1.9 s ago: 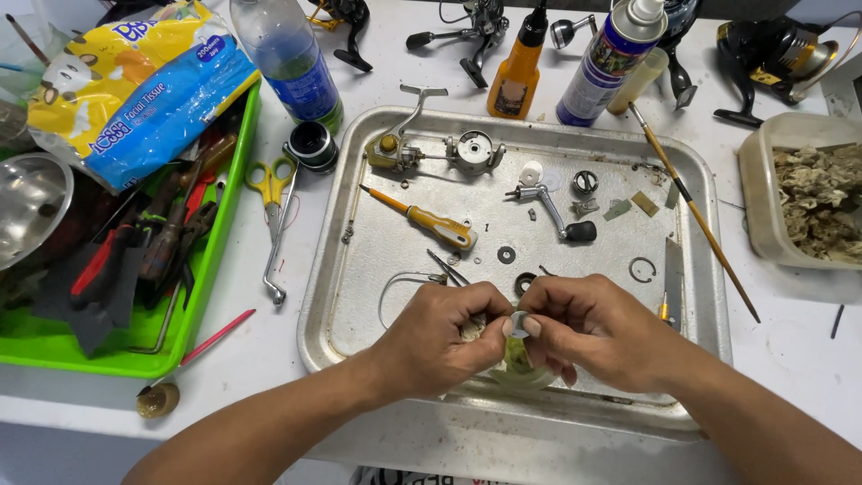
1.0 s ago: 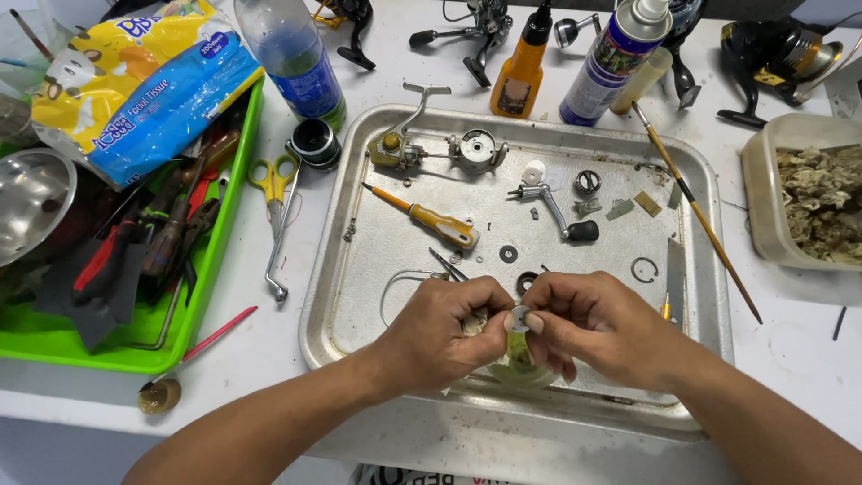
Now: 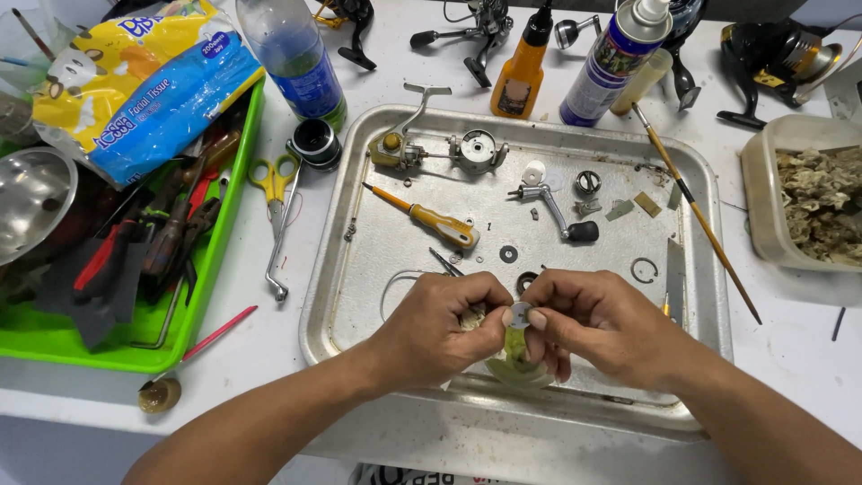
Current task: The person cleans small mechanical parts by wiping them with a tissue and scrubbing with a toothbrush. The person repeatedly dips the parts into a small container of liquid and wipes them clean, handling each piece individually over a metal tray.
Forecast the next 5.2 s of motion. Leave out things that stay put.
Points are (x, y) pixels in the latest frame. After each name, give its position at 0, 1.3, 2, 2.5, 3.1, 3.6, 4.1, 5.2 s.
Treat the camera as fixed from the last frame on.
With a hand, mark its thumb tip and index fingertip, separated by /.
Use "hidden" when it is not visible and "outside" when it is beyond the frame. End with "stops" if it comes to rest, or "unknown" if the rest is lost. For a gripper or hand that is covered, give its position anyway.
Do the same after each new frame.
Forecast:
small round metal washer: (520, 315) (521, 325) (515, 311) (511, 294) (519, 309) (525, 317) (529, 327) (533, 336)
crumpled soiled tissue: (470, 319) (472, 330) (465, 316) (462, 313) (470, 362) (485, 365) (490, 370) (492, 381)
left hand: (509, 316)/(510, 325) (513, 328)/(517, 331) (500, 311)/(505, 322) (497, 297)/(500, 308) (515, 314)/(515, 328) (517, 322)/(511, 341) (523, 330)/(515, 349) (528, 339)/(515, 360)
right hand: (528, 321)/(517, 333) (524, 325)/(527, 341) (541, 310)/(521, 325) (533, 305)/(518, 293) (527, 315)/(527, 319) (522, 335)/(526, 346) (519, 351)/(527, 356) (525, 355)/(543, 359)

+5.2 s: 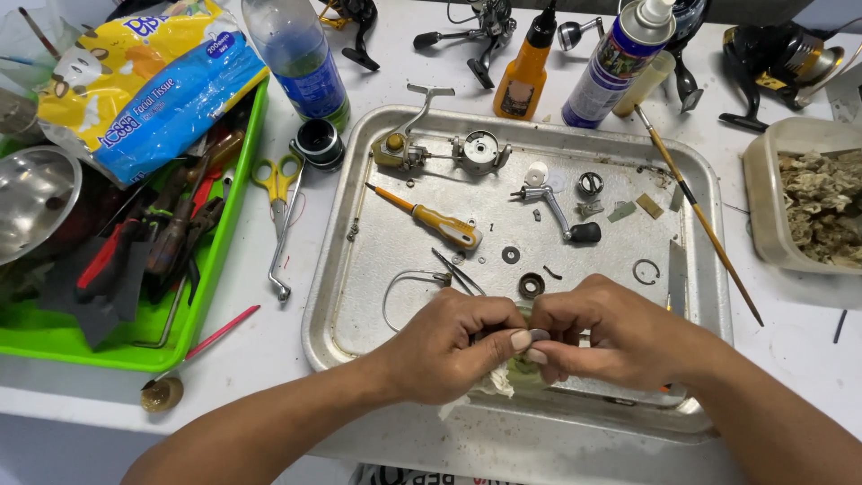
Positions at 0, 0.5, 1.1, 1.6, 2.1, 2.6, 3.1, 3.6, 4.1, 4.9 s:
small round metal washer: (536, 337) (531, 319) (519, 288) (528, 319) (527, 325) (527, 320) (524, 314) (526, 310) (527, 312) (526, 320)
crumpled soiled tissue: (494, 381) (491, 366) (488, 345) (491, 377) (494, 383) (495, 379) stops
left hand: (531, 339)/(517, 360) (522, 326)/(517, 343) (510, 302)/(516, 313) (527, 330)/(533, 341) (524, 337)/(517, 349) (527, 332)/(514, 351) (526, 330)/(516, 348) (523, 322)/(516, 341) (523, 323)/(520, 339) (522, 330)/(514, 346)
right hand: (528, 356)/(545, 359) (545, 335)/(537, 345) (527, 306)/(532, 317) (538, 321)/(539, 327) (534, 331)/(532, 337) (537, 319)/(538, 330) (528, 310)/(535, 324) (534, 306)/(538, 321) (537, 308)/(532, 320) (534, 315)/(531, 323)

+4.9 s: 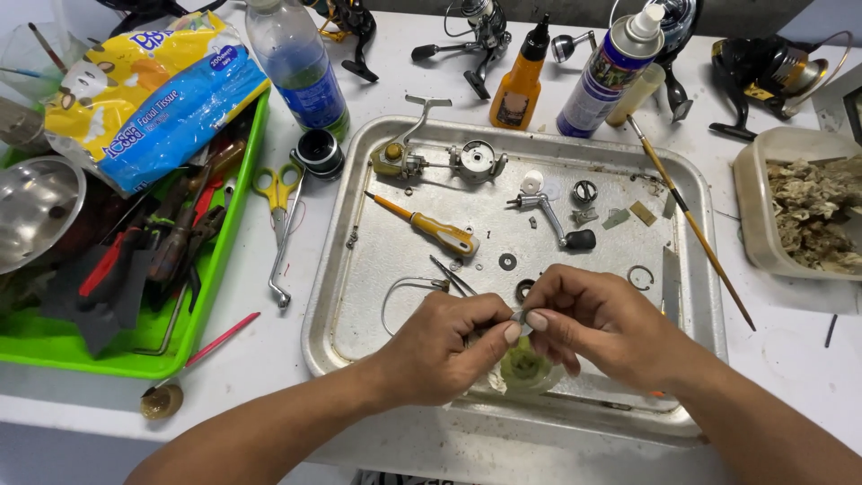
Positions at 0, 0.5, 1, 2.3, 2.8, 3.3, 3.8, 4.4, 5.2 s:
crumpled soiled tissue: (492, 379) (487, 379) (486, 382) (482, 380) (482, 382) (475, 380) (481, 385) (486, 383) (469, 375)
left hand: (519, 334)/(512, 350) (521, 345)/(515, 355) (520, 346)/(516, 359) (518, 341)/(509, 356) (522, 341)/(513, 359) (512, 344)/(510, 355) (512, 344)/(513, 357) (508, 336)/(511, 358) (501, 334)/(497, 352)
right hand: (531, 320)/(528, 328) (529, 327)/(533, 340) (522, 326)/(535, 343) (522, 324)/(527, 346) (525, 327)/(530, 347) (527, 330)/(520, 349) (528, 334)/(523, 349) (524, 339)/(520, 357) (523, 338)/(515, 333)

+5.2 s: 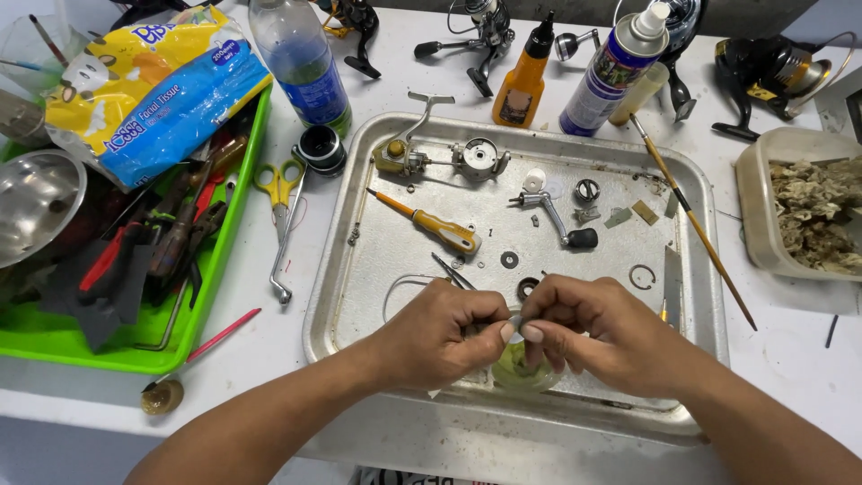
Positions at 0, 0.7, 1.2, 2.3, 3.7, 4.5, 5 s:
small round metal washer: (516, 330) (518, 349) (508, 317) stops
left hand: (504, 332)/(500, 349) (506, 347)/(497, 370) (509, 308)/(490, 338) (512, 316)/(490, 343) (513, 323)/(499, 342) (513, 318)/(495, 342) (510, 316)/(493, 340)
right hand: (526, 335)/(517, 331) (523, 353)/(526, 361) (539, 303)/(534, 308) (525, 330)/(525, 317) (524, 335)/(536, 331) (528, 324)/(537, 324) (523, 328)/(532, 326)

